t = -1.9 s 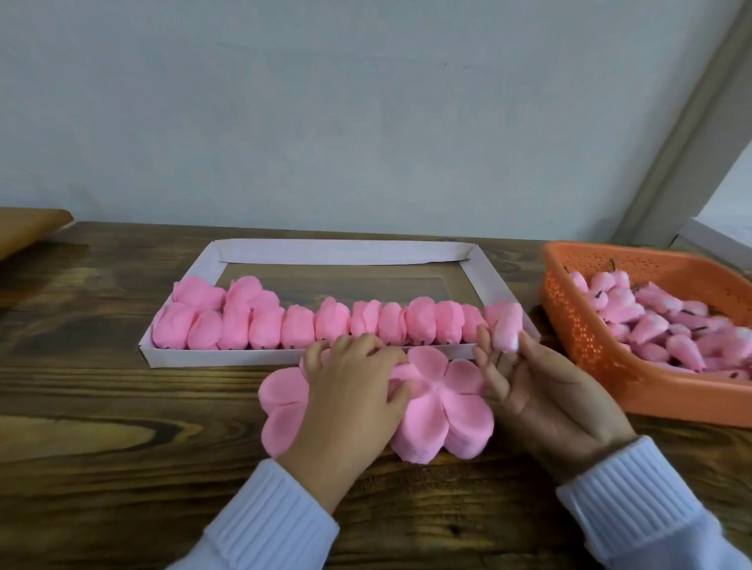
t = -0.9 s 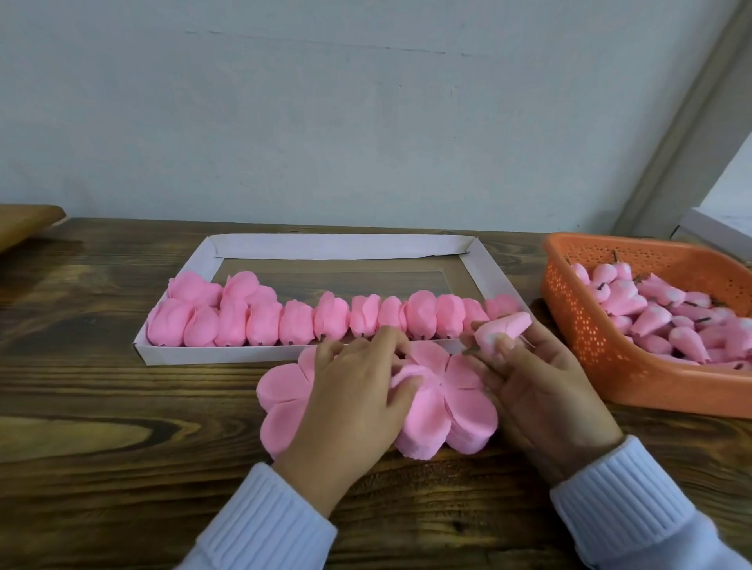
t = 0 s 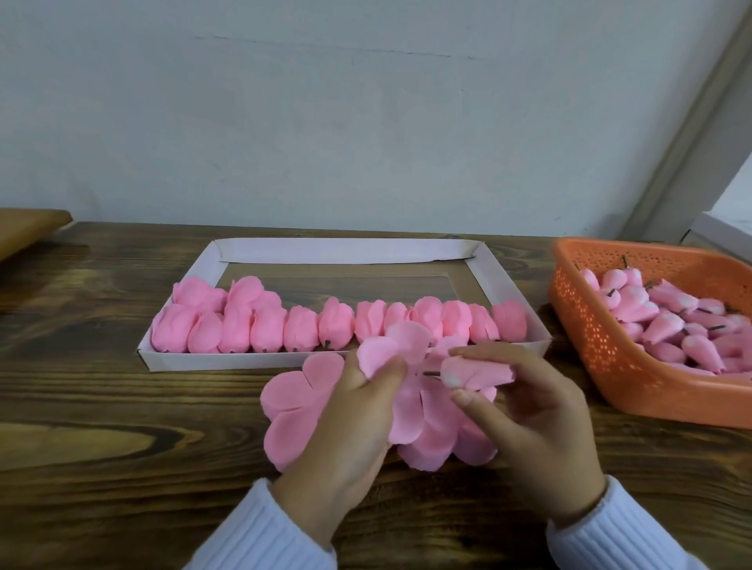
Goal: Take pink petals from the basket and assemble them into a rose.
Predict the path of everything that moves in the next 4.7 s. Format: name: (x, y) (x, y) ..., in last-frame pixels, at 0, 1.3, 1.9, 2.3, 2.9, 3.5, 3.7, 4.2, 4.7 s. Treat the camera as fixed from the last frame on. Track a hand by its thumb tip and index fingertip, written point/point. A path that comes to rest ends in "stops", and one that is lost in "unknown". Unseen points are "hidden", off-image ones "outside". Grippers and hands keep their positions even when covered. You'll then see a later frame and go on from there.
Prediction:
pink rose bud: (475, 374) (411, 391) (419, 403) (409, 412) (419, 389) (501, 361) stops
pink five-lobed petal sheet: (409, 374) (414, 395) (419, 409) (408, 415) (419, 390) (501, 365) stops
pink five-lobed petal sheet: (308, 402) (308, 402) (308, 402) (308, 402) (308, 402) (308, 402) (308, 402) (308, 402) (333, 415)
left hand: (399, 362)/(411, 340) (469, 391)/(436, 321) (459, 411)/(433, 323) (455, 419)/(409, 303) (446, 353)/(411, 297) (372, 332)/(380, 310) (308, 361)/(310, 355) (318, 357)/(323, 348) (325, 357)/(325, 359)
right hand: (452, 390)/(455, 352) (420, 420)/(396, 367) (402, 390)/(404, 378) (391, 395)/(385, 391) (380, 410)/(384, 347) (448, 366)/(471, 364) (455, 364)/(465, 369) stops

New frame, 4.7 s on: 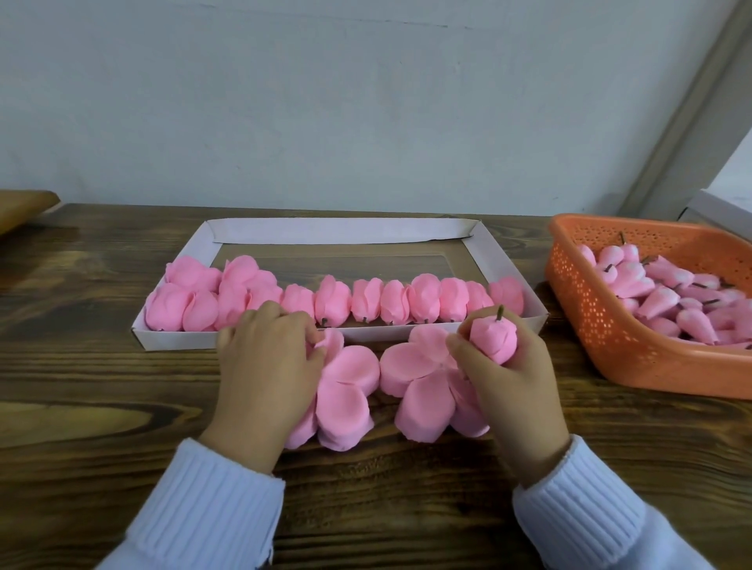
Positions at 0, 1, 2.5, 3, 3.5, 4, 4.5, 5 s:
pink rose bud: (493, 337) (465, 359) hidden hidden hidden hidden (407, 379) (414, 373)
pink five-lobed petal sheet: (493, 341) (465, 363) hidden hidden hidden hidden hidden hidden
pink five-lobed petal sheet: (330, 382) (397, 367) (450, 365) (449, 371) (450, 368) (433, 378) (411, 379) (413, 374)
left hand: (322, 334)/(322, 336) (418, 356)/(403, 326) (427, 367)/(457, 330) (320, 284)/(448, 334) (433, 332)/(456, 326) (426, 348)/(434, 355) (431, 370)/(433, 361) (446, 375)/(442, 340)
right hand: (454, 341)/(461, 346) (416, 360)/(411, 356) (395, 384)/(431, 428) unknown

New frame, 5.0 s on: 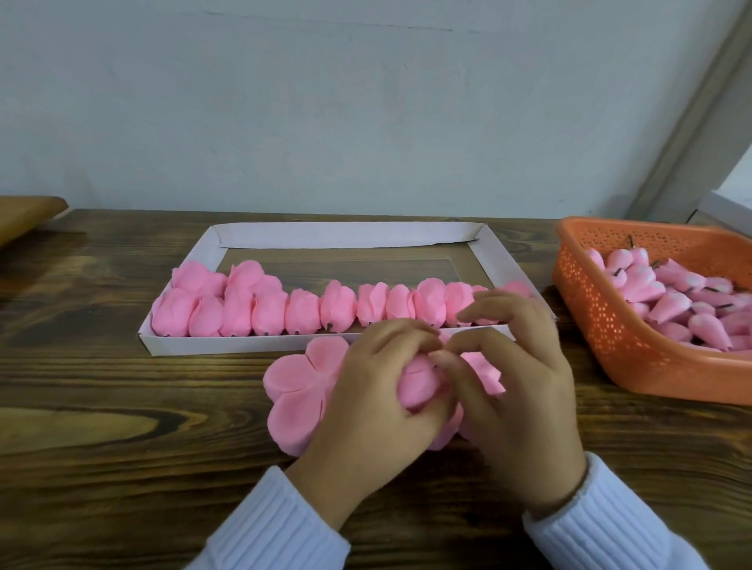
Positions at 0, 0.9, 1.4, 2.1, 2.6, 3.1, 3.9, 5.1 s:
pink rose bud: (421, 381) (438, 383) (434, 379) (404, 356) stops
pink five-lobed petal sheet: (421, 383) (438, 386) (434, 381) hidden hidden hidden hidden hidden
left hand: (454, 383)/(449, 346) (474, 414)/(465, 308) (464, 406)/(438, 288) (468, 377)/(465, 328) (478, 388)/(444, 338) (473, 383)/(453, 329) (473, 385)/(450, 314) (478, 385)/(439, 315)
right hand: (445, 333)/(449, 342) (467, 324)/(464, 337) (415, 372)/(413, 353) (423, 350)/(382, 336) (420, 361)/(376, 340) (426, 351)/(368, 335) (423, 356)/(370, 339) (456, 351)/(431, 345)

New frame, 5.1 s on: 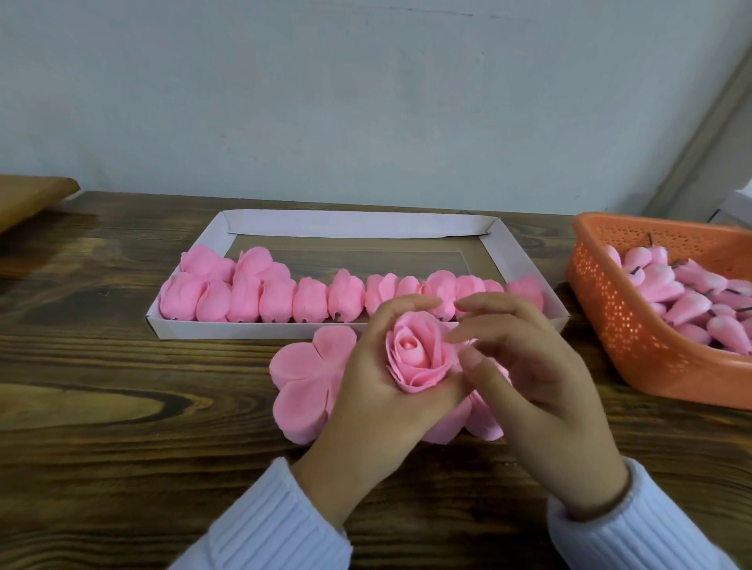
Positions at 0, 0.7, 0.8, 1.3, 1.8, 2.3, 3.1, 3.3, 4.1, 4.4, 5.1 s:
pink rose bud: (417, 349) (413, 348) (413, 349) (411, 351) (409, 352) (411, 347) (429, 362) (440, 375) (407, 358) (416, 368) (402, 358)
left hand: (489, 380)/(451, 307) (478, 368)/(448, 310) (466, 364)/(450, 316) (466, 363)/(464, 348) (476, 372)/(454, 307) (482, 369)/(466, 334) (499, 408)/(475, 360) (509, 423)/(485, 359) (476, 371)/(467, 357) (498, 407)/(480, 352) (484, 374)/(464, 351)
right hand: (468, 345)/(443, 337) (464, 348)/(458, 345) (462, 346)/(457, 339) (422, 377)/(427, 415) (430, 349)/(384, 364) (432, 367)/(372, 340) (450, 384)/(388, 345) (452, 409)/(398, 358) (444, 343)/(380, 361) (434, 375)/(378, 348) (441, 358)/(399, 336)

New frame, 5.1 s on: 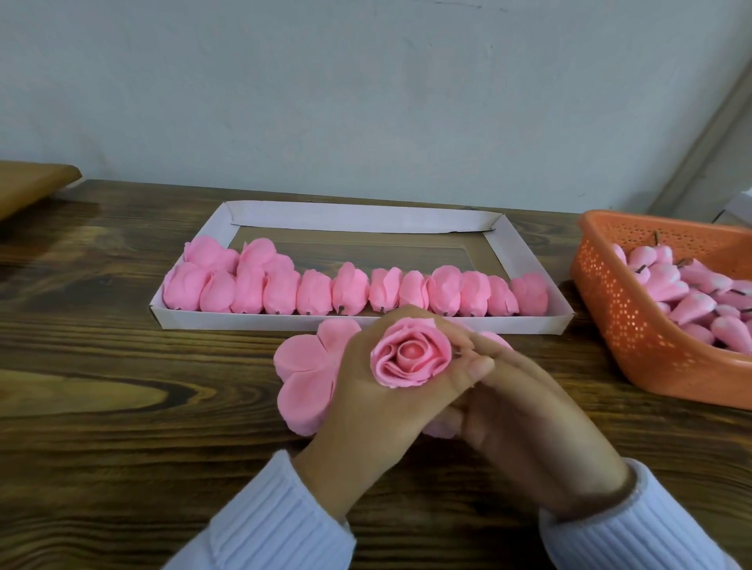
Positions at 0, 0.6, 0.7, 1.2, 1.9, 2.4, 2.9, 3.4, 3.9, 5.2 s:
pink rose bud: (410, 351) (419, 342) (423, 344) (426, 346) (425, 353) (406, 356) (411, 360) (419, 363) (403, 348) (424, 354)
left hand: (492, 369)/(473, 345) (468, 363)/(457, 326) (471, 373)/(462, 328) (477, 371)/(457, 329) (483, 387)/(489, 351) (480, 363)/(465, 355) (478, 370)/(462, 376) (490, 364)/(492, 361) (486, 364)/(463, 346) (507, 383)/(455, 341)
right hand: (450, 352)/(406, 330) (459, 354)/(446, 334) (457, 361)/(443, 348) (466, 366)/(452, 361) (464, 375)/(431, 384) (420, 372)/(427, 423) (441, 355)/(387, 380) (453, 348)/(392, 333) (459, 362)/(436, 336) (451, 366)/(442, 356)

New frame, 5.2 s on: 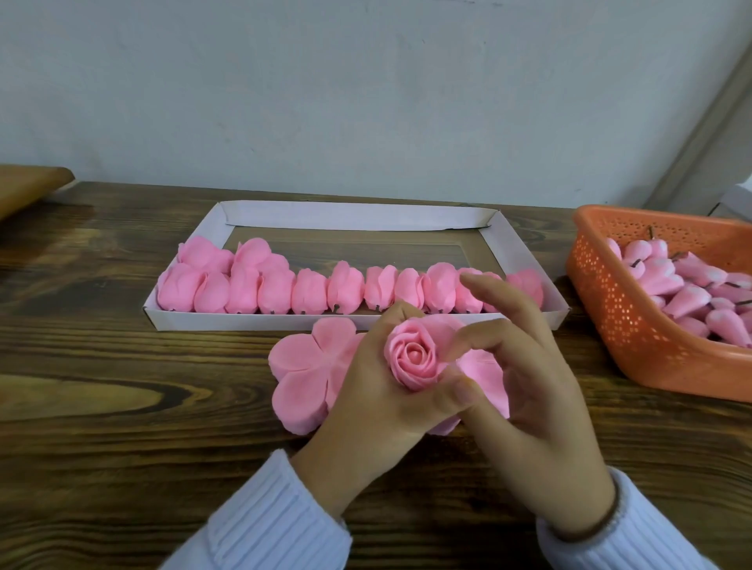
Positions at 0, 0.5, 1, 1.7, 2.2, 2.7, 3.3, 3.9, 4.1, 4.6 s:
pink rose bud: (416, 351) (403, 339) (392, 341) (427, 366) (404, 358) (380, 337) (409, 349) (401, 351) stops
left hand: (497, 379)/(448, 338) (478, 373)/(444, 348) (451, 346)/(460, 337) (483, 381)/(444, 362) (462, 350)/(457, 348) (442, 334)/(430, 330) (491, 386)/(487, 322) (466, 348)/(476, 316) (469, 346)/(485, 320) (462, 345)/(485, 333)
right hand: (443, 363)/(434, 353) (444, 353)/(453, 357) (485, 324)/(478, 304) (466, 395)/(436, 373) (465, 349)/(439, 344) (423, 368)/(418, 402) (422, 361)/(381, 342) (420, 374)/(393, 331) (423, 346)/(380, 341) (427, 355)/(389, 355)

